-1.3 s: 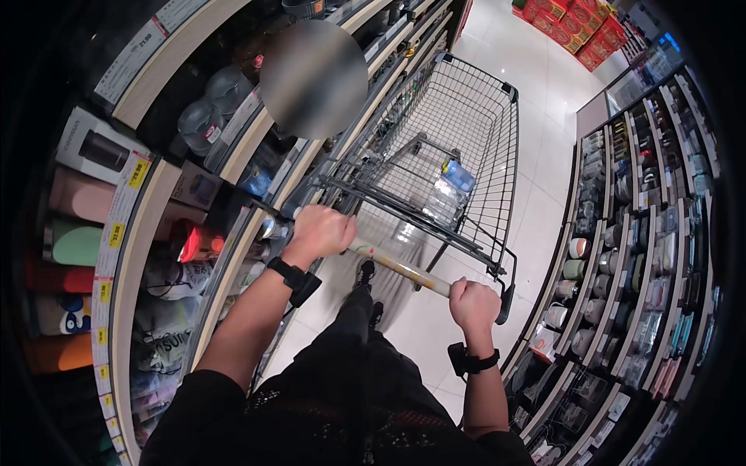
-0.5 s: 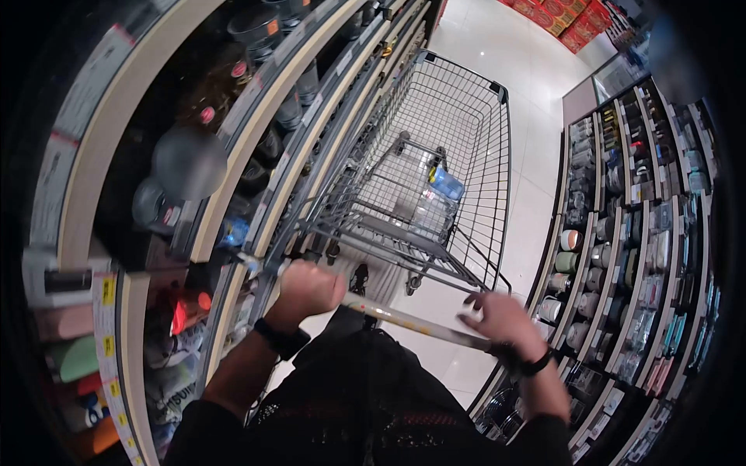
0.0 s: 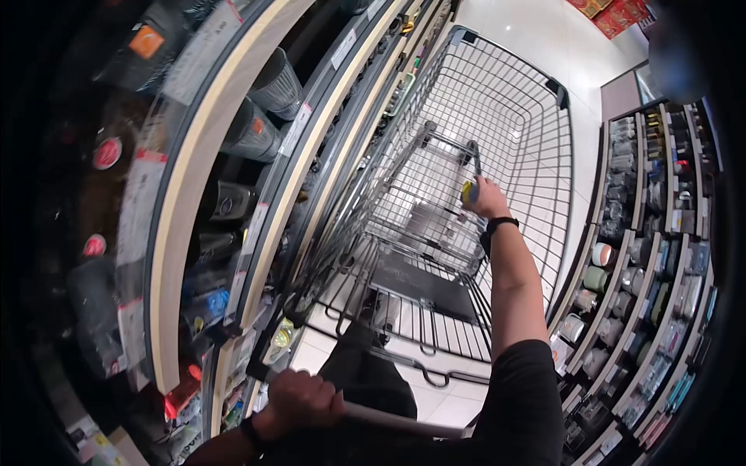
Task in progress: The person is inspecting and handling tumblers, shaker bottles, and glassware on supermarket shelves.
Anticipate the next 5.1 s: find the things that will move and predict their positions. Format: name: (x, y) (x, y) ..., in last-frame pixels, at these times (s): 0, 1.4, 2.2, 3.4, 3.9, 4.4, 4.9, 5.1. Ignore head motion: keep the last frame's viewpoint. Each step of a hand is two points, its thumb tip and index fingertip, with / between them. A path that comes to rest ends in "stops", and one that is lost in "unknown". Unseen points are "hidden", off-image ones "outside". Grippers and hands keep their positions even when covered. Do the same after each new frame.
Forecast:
wire shopping cart: (449, 210) (470, 157) stops
clear blue ribbed shaker bottle: (478, 196) outside outside outside outside outside outside outside
blue lid with yellow flip cap: (470, 192) outside outside outside outside outside outside outside
left hand: (335, 389)/(317, 397) outside outside outside outside outside outside outside
right hand: (464, 205)/(477, 175) outside outside outside outside outside outside outside

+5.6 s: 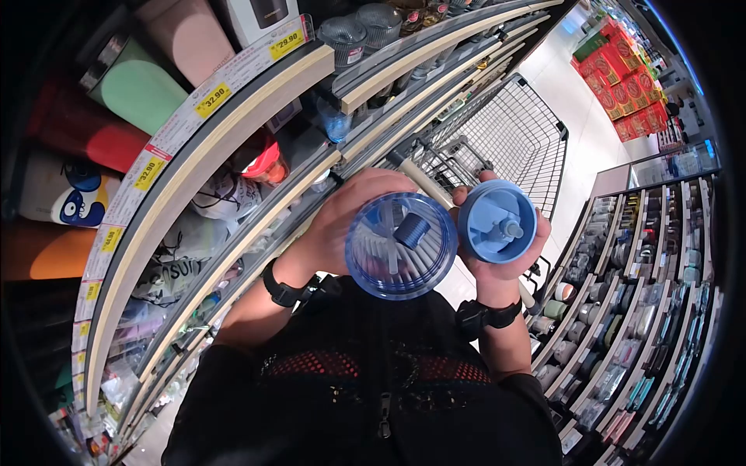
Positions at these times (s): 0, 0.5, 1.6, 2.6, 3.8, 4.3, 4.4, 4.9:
clear blue ribbed shaker bottle: (399, 245) (389, 249) (413, 239) (398, 216) (391, 226) (387, 226) (388, 231) (392, 275)
blue lid with yellow flip cap: (498, 221) (500, 230) (486, 254) (446, 211) (434, 223) (428, 227) (430, 233) (431, 283)
left hand: (402, 263)/(408, 184) (392, 260)/(394, 190) (410, 282)/(414, 200) (405, 226)/(407, 171) (394, 237)/(399, 186) (389, 237)/(393, 186) (390, 239)/(397, 191) (389, 294)/(413, 230)
right hand: (549, 205)/(481, 162) (551, 221)/(485, 170) (476, 288)/(479, 213) (410, 235)/(440, 162) (412, 229)/(446, 191) (418, 250)/(437, 191) (416, 238)/(435, 199) (435, 311)/(419, 251)

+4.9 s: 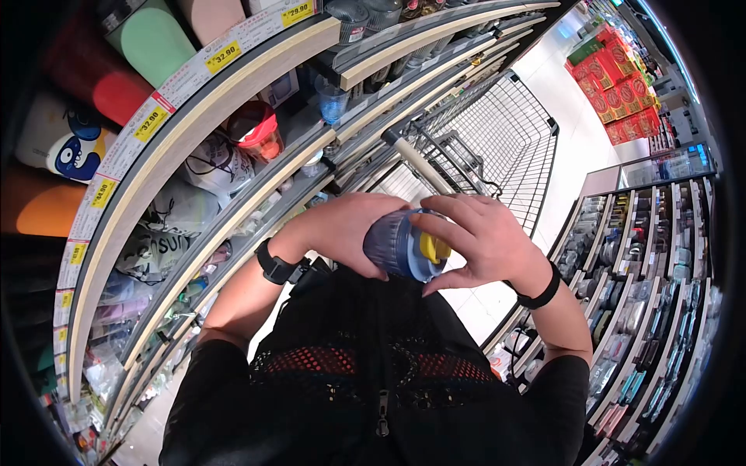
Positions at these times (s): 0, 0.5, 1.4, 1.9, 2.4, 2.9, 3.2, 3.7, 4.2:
clear blue ribbed shaker bottle: (387, 241) (391, 219) (385, 192) (391, 193) (408, 185) (448, 186) (451, 198) (421, 205) (347, 209)
blue lid with yellow flip cap: (428, 246) (432, 211) (449, 184) (459, 184) (468, 165) hidden hidden hidden hidden
left hand: (384, 263)/(408, 199) (393, 252)/(410, 187) (391, 206)/(367, 140) (391, 231)/(378, 157) (407, 223)/(391, 143) (442, 164)/(452, 142) (449, 187)/(454, 160) (440, 182)/(437, 157) (315, 180)/(333, 160)
right hand: (432, 278)/(416, 211) (413, 256)/(437, 175) (438, 196)/(449, 157) (467, 200)/(456, 149) (469, 161)/(453, 133) (480, 152)/(428, 151) (479, 155)/(426, 160) (442, 140)/(402, 159) (356, 134)/(331, 164)

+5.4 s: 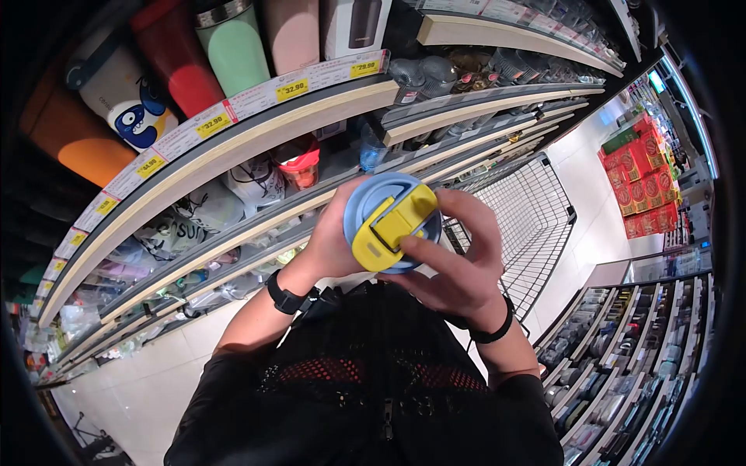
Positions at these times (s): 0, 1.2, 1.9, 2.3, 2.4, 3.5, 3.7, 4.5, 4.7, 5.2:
wire shopping cart: (513, 219) (513, 219) (513, 219) (513, 219) (513, 219) (494, 238) (494, 239) (495, 232) (497, 230) (501, 220)
clear blue ribbed shaker bottle: (385, 227) (334, 156) (334, 156) (333, 156) (332, 158) (340, 150) stops
blue lid with yellow flip cap: (393, 223) (341, 143) (337, 144) (337, 143) (335, 144) (342, 131) stops
left hand: (392, 244)/(380, 178) (328, 210)/(314, 182) (318, 203)/(301, 162) (316, 204)/(300, 163) (316, 204)/(300, 163) (383, 274)/(400, 258) (440, 269)/(458, 253) (461, 258)/(475, 230) (461, 257)/(475, 228) (465, 253)/(479, 224)
right hand: (393, 263)/(411, 223) (356, 161)/(345, 130) (345, 142)/(328, 124) (342, 136)/(325, 125) (343, 138)/(325, 127) (510, 293)/(511, 290) (511, 315)/(501, 323) (507, 311)/(522, 306) (502, 309)/(516, 302) (505, 306)/(518, 298)

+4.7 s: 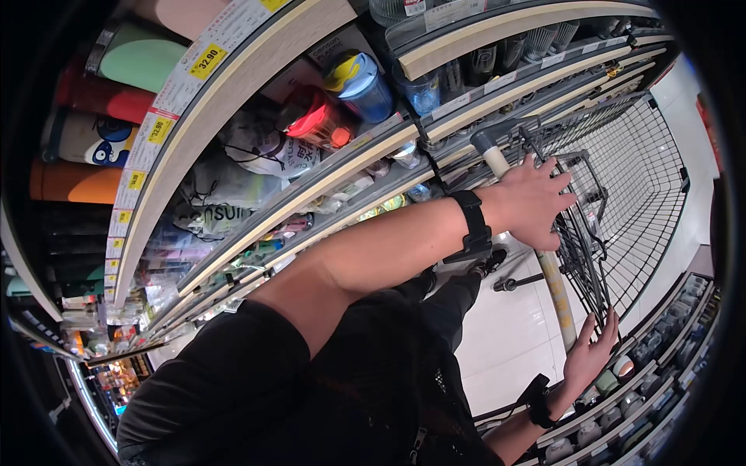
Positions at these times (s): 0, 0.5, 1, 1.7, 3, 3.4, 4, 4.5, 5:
wire shopping cart: (600, 196) (606, 181) (626, 168) (667, 168) (683, 140) (680, 128) (687, 121) (681, 115) (673, 114)
left hand: (547, 236)/(569, 193) (554, 231)/(575, 186) (578, 210)/(596, 169) (611, 175)/(627, 147) (653, 153)/(658, 128) (660, 145)/(662, 121) (662, 141)/(666, 120) (662, 140)/(663, 125) (663, 138)/(663, 127)
right hand: (594, 314)/(613, 305) (599, 309)/(617, 299) (614, 292)/(633, 283) (642, 263)/(659, 255) (678, 227)/(687, 220) (683, 219)/(692, 212) (689, 218)/(695, 209) (648, 172)/(652, 174) (638, 181)/(643, 179)

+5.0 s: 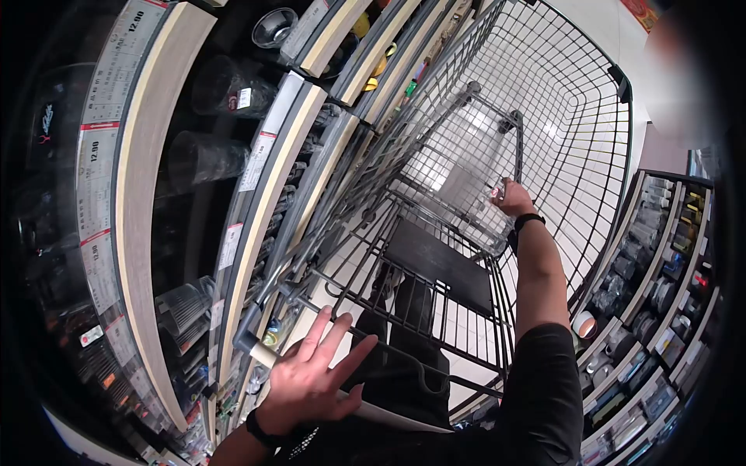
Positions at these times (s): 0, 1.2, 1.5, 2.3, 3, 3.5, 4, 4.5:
wire shopping cart: (472, 186) (454, 446) stops
tall clear drinking glass with red label: (497, 196) outside outside outside outside outside outside outside
left hand: (359, 381)/(375, 341) outside/(236, 463) outside outside outside outside outside outside

